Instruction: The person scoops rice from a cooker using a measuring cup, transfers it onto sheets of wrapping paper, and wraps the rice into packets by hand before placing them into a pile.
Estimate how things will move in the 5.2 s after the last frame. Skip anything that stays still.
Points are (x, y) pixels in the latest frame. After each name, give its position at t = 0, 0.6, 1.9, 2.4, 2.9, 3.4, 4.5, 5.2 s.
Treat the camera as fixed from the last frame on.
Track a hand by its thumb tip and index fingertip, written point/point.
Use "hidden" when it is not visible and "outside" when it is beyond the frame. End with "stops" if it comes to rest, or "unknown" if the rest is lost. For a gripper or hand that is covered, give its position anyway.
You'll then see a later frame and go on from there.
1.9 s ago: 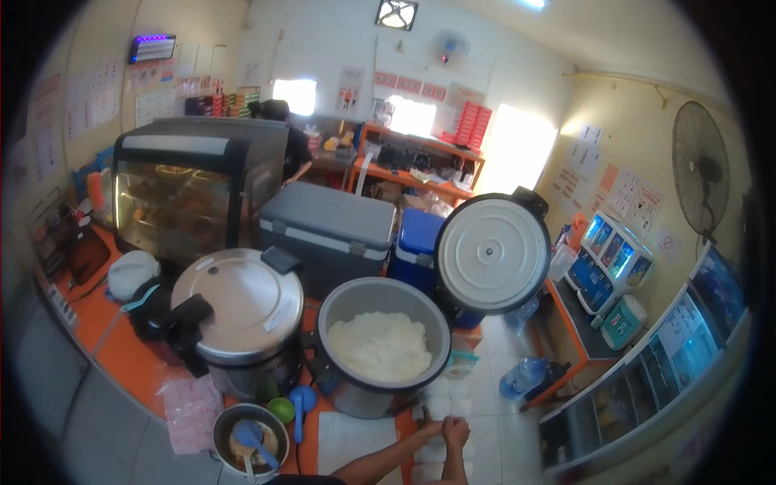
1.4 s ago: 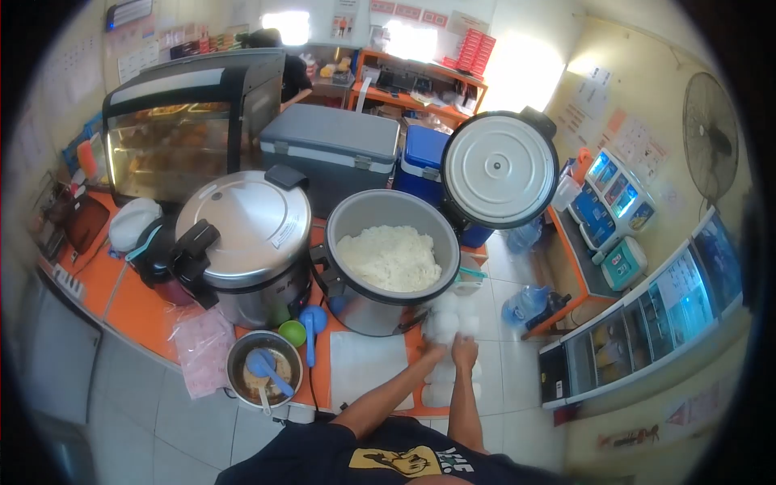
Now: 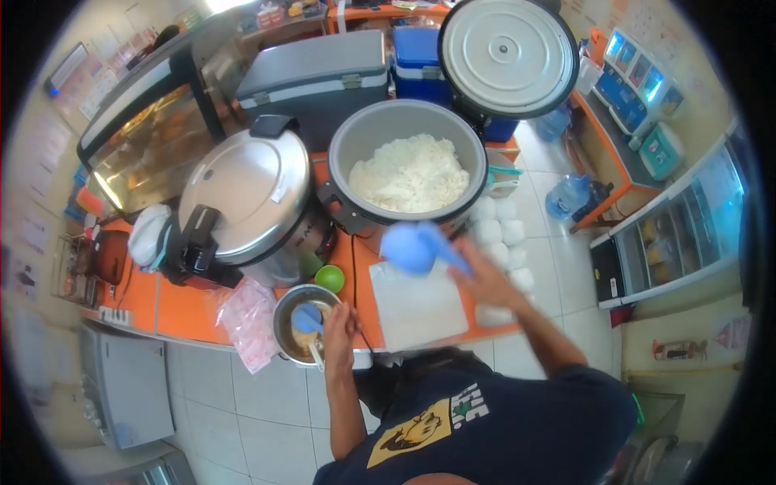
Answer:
blue plastic measuring scoop: (415, 247) (410, 158) (386, 202) (392, 205) (379, 196) (375, 193) (410, 173) (392, 204)
left hand: (343, 301)/(352, 306) (415, 239)/(360, 224) (401, 237)/(367, 222) (392, 240)/(373, 229) (383, 239)/(364, 233) (382, 240)/(361, 228) (407, 319)/(400, 302) (394, 233)/(363, 214)
right hand: (450, 266)/(451, 258) (422, 161)/(427, 163) (413, 195)/(420, 192) (420, 200)/(428, 205) (390, 193)/(397, 189) (391, 185)/(402, 183) (436, 174)/(442, 176) (413, 194)/(419, 191)

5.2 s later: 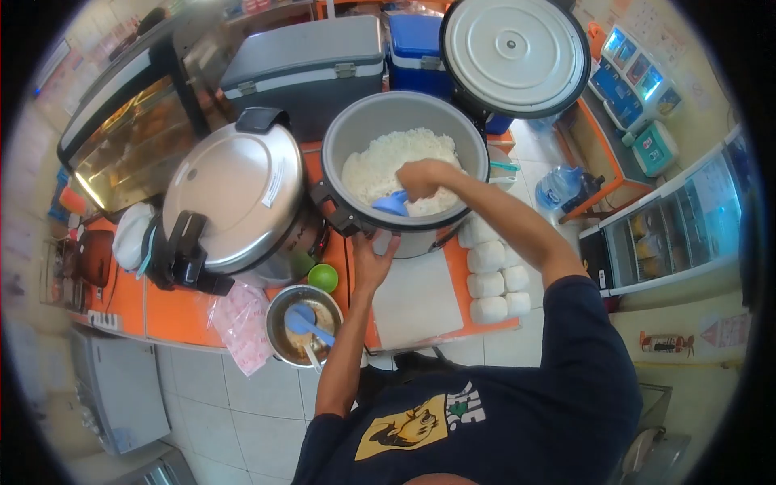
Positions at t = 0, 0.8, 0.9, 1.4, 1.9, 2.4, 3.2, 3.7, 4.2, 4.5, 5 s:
blue plastic measuring scoop: (392, 204) (375, 197) (378, 190) (377, 199) (372, 188) (365, 183) (365, 192) (381, 189) (456, 280) (434, 296) (419, 301)
left hand: (395, 236)/(361, 216) (396, 238)/(371, 226) (396, 238)/(370, 227) (394, 235)/(369, 222) (395, 235)/(372, 224) (382, 241)/(369, 228) (383, 246)/(367, 227) (375, 253)/(357, 230) (399, 334)/(389, 305) (403, 339)/(394, 308) (494, 390)/(498, 375)
right hand: (415, 194)/(421, 192) (411, 196)/(417, 194) (418, 179)/(423, 176) (409, 199)/(419, 198) (410, 178)/(416, 177) (397, 177)/(400, 178) (397, 199)/(406, 193) (422, 184)/(430, 183) (478, 305)/(466, 300) (451, 312)/(458, 300) (431, 323)/(432, 314)

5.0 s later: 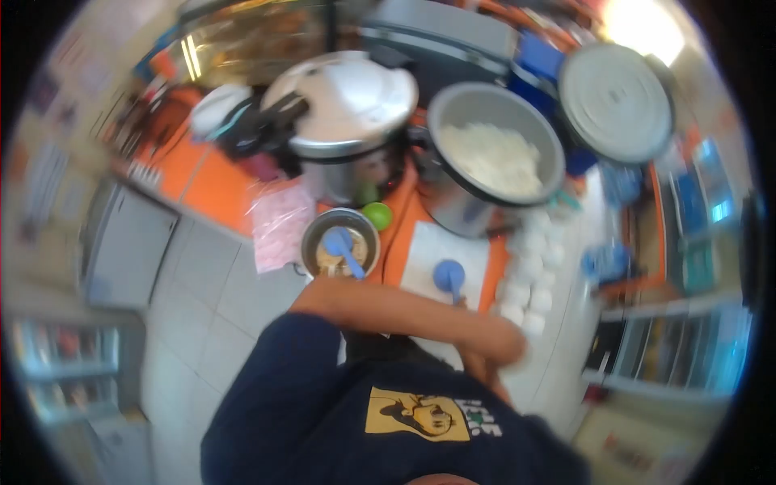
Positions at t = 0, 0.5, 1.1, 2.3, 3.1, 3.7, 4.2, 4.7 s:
blue plastic measuring scoop: (450, 276) (441, 244) (405, 223) stops
white wrapping paper for a rice portion: (441, 266) (441, 266) (450, 271) (447, 276) (452, 277) (447, 272) (452, 285) (445, 283)
left hand: (488, 372)/(497, 360) (591, 402)/(598, 384) (440, 256)/(444, 249) (428, 237)/(426, 236) (438, 269)/(454, 266) (412, 246)/(418, 244) (435, 285)/(454, 275) (430, 303)/(432, 300)
right hand: (450, 302)/(454, 296) (441, 274)/(448, 271) (473, 261)/(476, 250) (470, 255)/(473, 253) (465, 282)/(463, 272) (467, 284)/(461, 271) (468, 297)/(458, 280) (451, 312)/(453, 307)

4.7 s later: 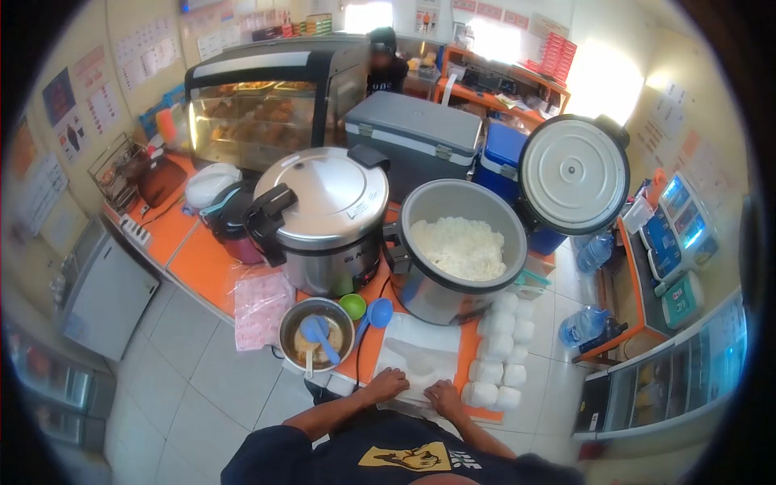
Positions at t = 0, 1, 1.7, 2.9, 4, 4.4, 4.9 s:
white wrapping paper for a rice portion: (418, 367) (427, 360) (425, 357) (416, 355) (405, 346) stops
left hand: (404, 386)/(406, 383) (414, 353)/(418, 351) (421, 348)/(421, 344) (407, 351)/(409, 343) (389, 330)/(384, 323) (396, 357)/(387, 338) (389, 342)/(383, 338)
right hand: (425, 394)/(427, 389) (440, 370)/(444, 358) (434, 349)/(437, 348) (424, 349)/(424, 347) (421, 343)/(423, 345) stops

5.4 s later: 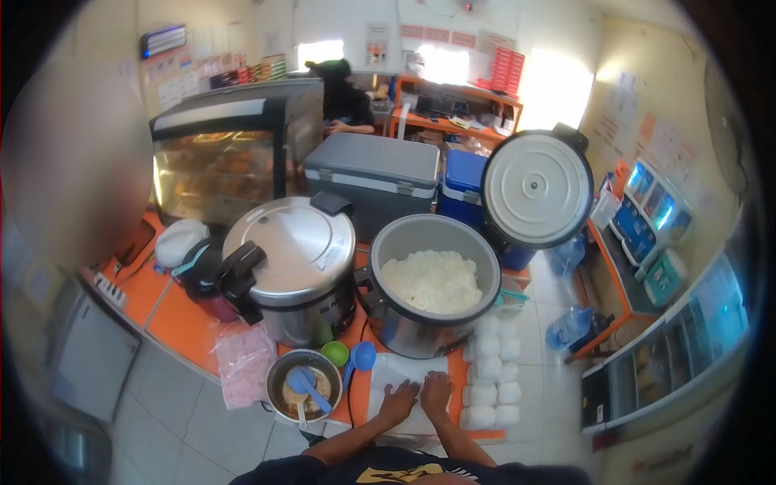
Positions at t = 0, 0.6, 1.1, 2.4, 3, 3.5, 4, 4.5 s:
left hand: (416, 400)/(419, 385) (402, 389)/(401, 375) (397, 384)/(399, 376) (395, 394)/(397, 387) (394, 398)/(394, 393) (397, 398)/(395, 397) (409, 380)/(409, 381) (413, 368)/(421, 373)
right hand: (422, 378)/(430, 372) (425, 398)/(434, 386) (431, 393)/(436, 386) (432, 400)/(433, 395) (434, 402)/(433, 399) (419, 396)/(426, 398) (425, 383)/(433, 380) (422, 379)/(434, 375)

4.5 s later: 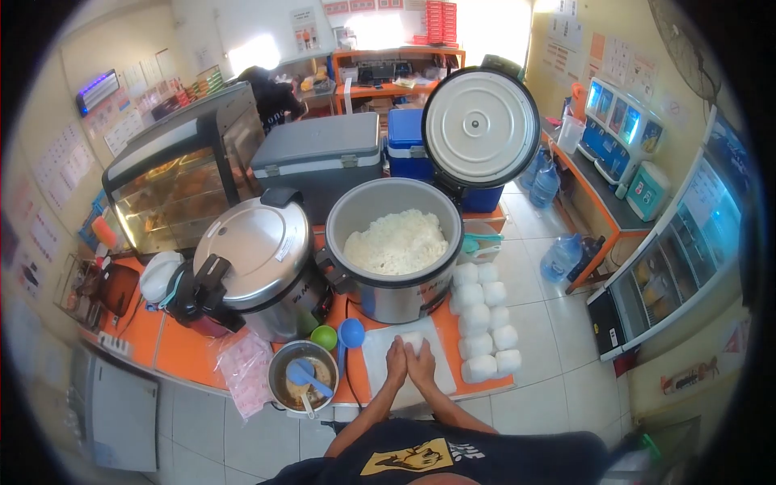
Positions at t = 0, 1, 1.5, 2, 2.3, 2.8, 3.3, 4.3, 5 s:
blue plastic measuring scoop: (350, 335) (350, 335) (350, 335) (350, 335) (350, 335) (350, 335) (350, 335) (353, 331) (395, 244)
white wrapping paper for a rice portion: (412, 343) (508, 326) (502, 311) (500, 311) (497, 311) (501, 312) (494, 313) (472, 291) (472, 291)
left hand: (397, 334)/(407, 336) (480, 327)/(470, 322) (480, 327)/(484, 308) (479, 330)/(483, 308) (470, 330)/(474, 308) (468, 339)/(473, 315) (469, 337)/(474, 314) (352, 333)/(342, 319) (331, 298)/(342, 296)
right hand: (407, 342)/(419, 336) (502, 323)/(520, 323) (498, 316)/(512, 302) (494, 311)/(514, 296) (502, 299)/(524, 289) (509, 295)/(511, 304) (502, 299)/(509, 307) (426, 327)/(428, 323) (408, 260)/(408, 249)

